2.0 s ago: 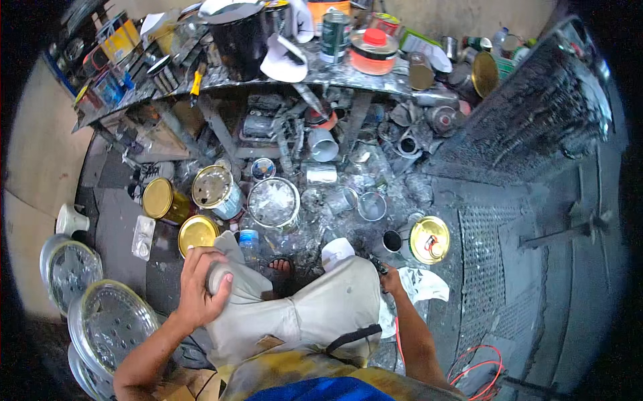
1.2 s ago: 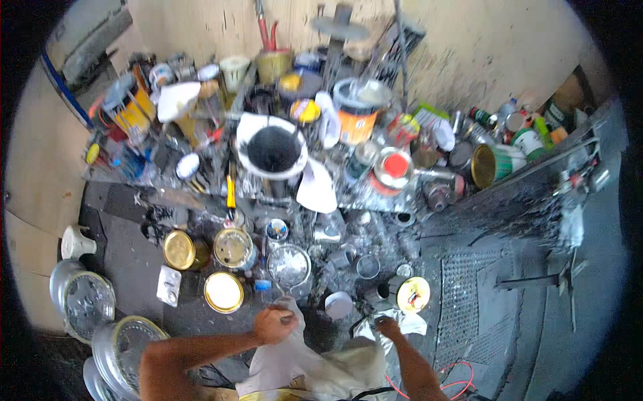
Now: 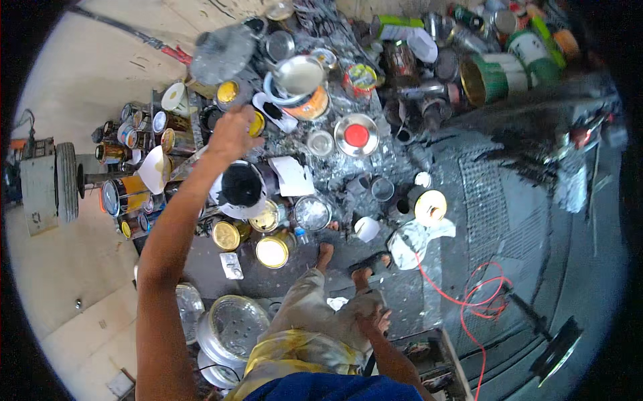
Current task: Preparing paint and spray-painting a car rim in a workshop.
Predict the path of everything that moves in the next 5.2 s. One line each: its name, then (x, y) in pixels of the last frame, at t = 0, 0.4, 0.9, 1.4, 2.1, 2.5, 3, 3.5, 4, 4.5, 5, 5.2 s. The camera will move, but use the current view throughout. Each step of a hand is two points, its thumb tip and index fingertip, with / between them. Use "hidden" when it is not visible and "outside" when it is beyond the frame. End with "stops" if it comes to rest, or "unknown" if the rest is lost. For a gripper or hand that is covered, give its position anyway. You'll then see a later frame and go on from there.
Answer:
small can of black paint: (257, 126) (257, 126) (257, 126) (257, 126) (257, 126) (257, 126) (257, 126) (260, 128) (272, 133) (271, 137) stops
paint-stained yellow can lid: (255, 123) (249, 125) (244, 123) (221, 123) (242, 119) (258, 123) (217, 127) (195, 145) (209, 136) (230, 112) (238, 102) (238, 102)
left hand: (260, 144)/(250, 120) (249, 141)/(242, 123) (231, 127)/(227, 119) (226, 121)/(227, 118) (252, 124)/(257, 120) (267, 136)/(259, 127) (224, 121)/(229, 124) (190, 145)/(197, 144) (203, 141)/(210, 140) (219, 120)/(226, 119) (237, 120)/(243, 121) (251, 142)/(252, 134)
right hand: (355, 316)/(377, 304) (361, 320)/(381, 311) (366, 318)/(385, 312) (368, 315)/(387, 306) (393, 284)/(391, 283) (352, 196)/(356, 196) (271, 147)/(266, 117) (276, 144)/(263, 110) (287, 149)/(270, 111) (283, 154)/(275, 119) stops

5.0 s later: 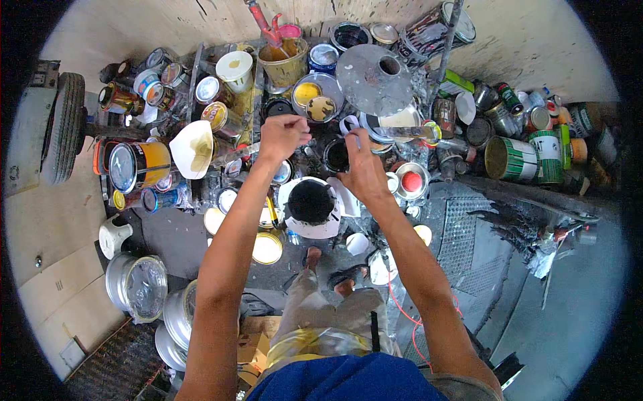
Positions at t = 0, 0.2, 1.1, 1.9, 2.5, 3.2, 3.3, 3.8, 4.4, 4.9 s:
small can of black paint: (339, 155) (337, 155) (337, 159) (364, 172) (413, 208) (474, 339) (464, 353) outside outside outside
left hand: (305, 121)/(306, 122) (317, 152)/(317, 142) (329, 161)/(324, 156) (348, 181)/(341, 157) (377, 203)/(375, 151) (475, 336)/(472, 321) (471, 348)/(467, 336) outside/(425, 390) outside/(423, 399) outside/(433, 388)
right hand: (341, 175)/(348, 140) (340, 173)/(349, 140) (352, 173)/(344, 145) (365, 197)/(378, 152) (393, 230)/(432, 187) (457, 379)/(480, 370) (440, 386)/(451, 383) outside outside outside

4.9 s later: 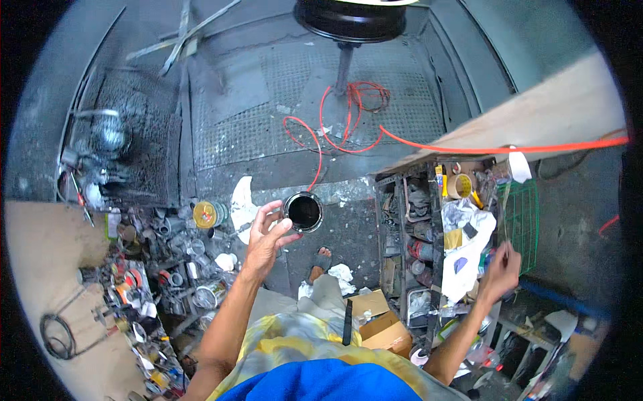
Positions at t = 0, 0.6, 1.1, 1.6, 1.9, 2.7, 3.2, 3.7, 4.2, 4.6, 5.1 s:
small can of black paint: (302, 212) (203, 250) (158, 275) (139, 288) (137, 299) (151, 342) (157, 349) (157, 344) (155, 341) (157, 331) (152, 328)
long knife: (504, 221) (216, 254) (158, 280) (138, 284) (137, 296) (151, 348) (156, 347) (161, 351) (160, 315) (172, 302) (174, 301)
left hand: (289, 223)/(281, 203) (224, 256)/(219, 235) (180, 277)/(184, 260) (160, 289)/(163, 274) (158, 299)/(158, 288) (173, 344)/(168, 339) (180, 349)/(175, 345) (181, 345)/(176, 341) (178, 340)/(175, 335) (182, 332)/(178, 328) (174, 327)/(173, 323)
right hand: (503, 246)/(506, 242) (230, 264)/(222, 254) (165, 287)/(159, 279) (143, 292)/(139, 286) (142, 303)/(138, 298) (157, 349)/(150, 346) (164, 352)/(157, 348) (167, 352)/(159, 348) (151, 297)/(159, 300) (164, 276)/(171, 280) (185, 298)/(186, 292)

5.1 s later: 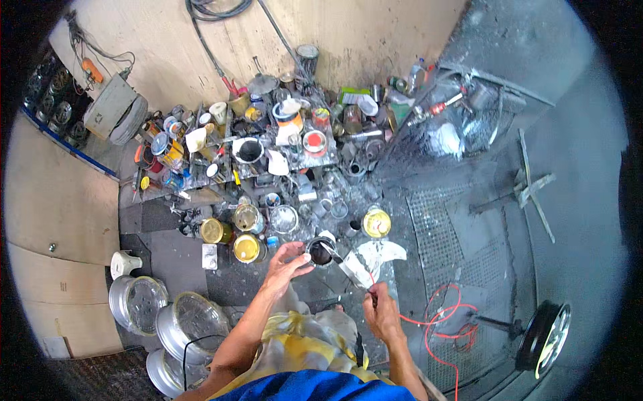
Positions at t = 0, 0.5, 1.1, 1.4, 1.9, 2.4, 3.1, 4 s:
small can of black paint: (320, 252) (261, 134) (268, 127) (269, 129) stops
long knife: (349, 269) (310, 221) (310, 203) (306, 201) (315, 207) (311, 218) (310, 237) (319, 232)
left hand: (306, 257)/(301, 244) (261, 146)/(259, 142) (267, 133)/(270, 137) (267, 135)/(270, 139) (255, 133)/(250, 126) (261, 130)/(259, 109) (254, 125)/(255, 108) (252, 113)/(257, 112)
right hand: (367, 296)/(371, 294) (313, 237)/(324, 241) (307, 216)/(318, 222) (304, 214)/(314, 218) (314, 220)/(324, 229) (309, 229)/(321, 237) (310, 250)/(318, 255) (322, 246)/(331, 250)

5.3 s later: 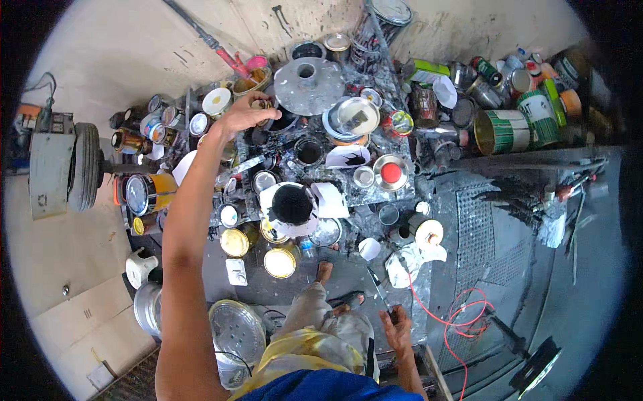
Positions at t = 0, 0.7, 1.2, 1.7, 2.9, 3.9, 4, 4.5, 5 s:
long knife: (381, 291) (407, 278) (450, 252) (529, 350) (482, 385) outside outside outside outside
clear plastic tub of dark paint: (280, 118) (239, 149) (354, 230) (454, 313) (441, 357) (497, 387) (492, 392) (453, 356) (435, 360)
translucent plastic tub lid: (273, 107) (221, 141) (317, 222) (411, 309) (440, 349) (517, 362) (508, 378) outside outside
small round gold lid: (260, 104) (201, 155) (295, 262) (401, 365) (436, 379) outside outside outside outside
left hand: (279, 117)/(266, 102) (223, 171)/(215, 142) (333, 303)/(323, 241) (405, 393)/(430, 361) (423, 392)/(474, 370) outside/(545, 379) outside/(538, 396) outside outside
right hand: (381, 314)/(390, 317) (349, 267)/(364, 252) (370, 257)/(394, 216) (449, 332)/(481, 286) (440, 368)/(443, 353) (480, 394)/(482, 387) (477, 388)/(480, 385) (456, 381)/(461, 377) (451, 378)/(459, 380)

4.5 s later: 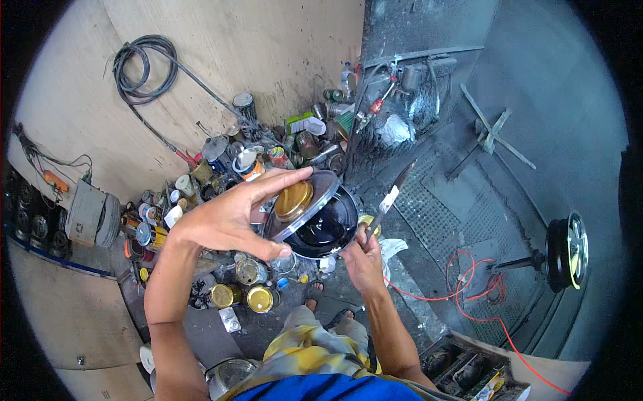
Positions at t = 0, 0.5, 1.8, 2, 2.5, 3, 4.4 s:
long knife: (389, 199) (363, 189) (360, 257) (368, 273) (376, 277) (384, 259) (377, 256)
clear plastic tub of dark paint: (325, 223) (308, 228) (319, 268) (320, 266) (346, 278) (345, 271) (346, 265)
translucent plastic tub lid: (302, 206) (266, 213) (313, 267) (319, 264) (345, 277) (344, 269) (334, 259)
small round gold lid: (293, 199) (256, 208) (306, 267) (313, 264) (343, 276) (341, 268) hidden
left hand: (286, 261)/(311, 173) (250, 270)/(274, 179) (315, 288)/(309, 248) (320, 280)/(314, 250) (339, 288)/(350, 267) (340, 280)/(346, 260) (332, 267)/(335, 258)
right hand: (345, 240)/(360, 243) (330, 234)/(345, 236) (343, 289)/(345, 290) (357, 299)/(359, 304) (378, 294)/(382, 302) (388, 267)/(392, 269) (343, 275)/(356, 258)

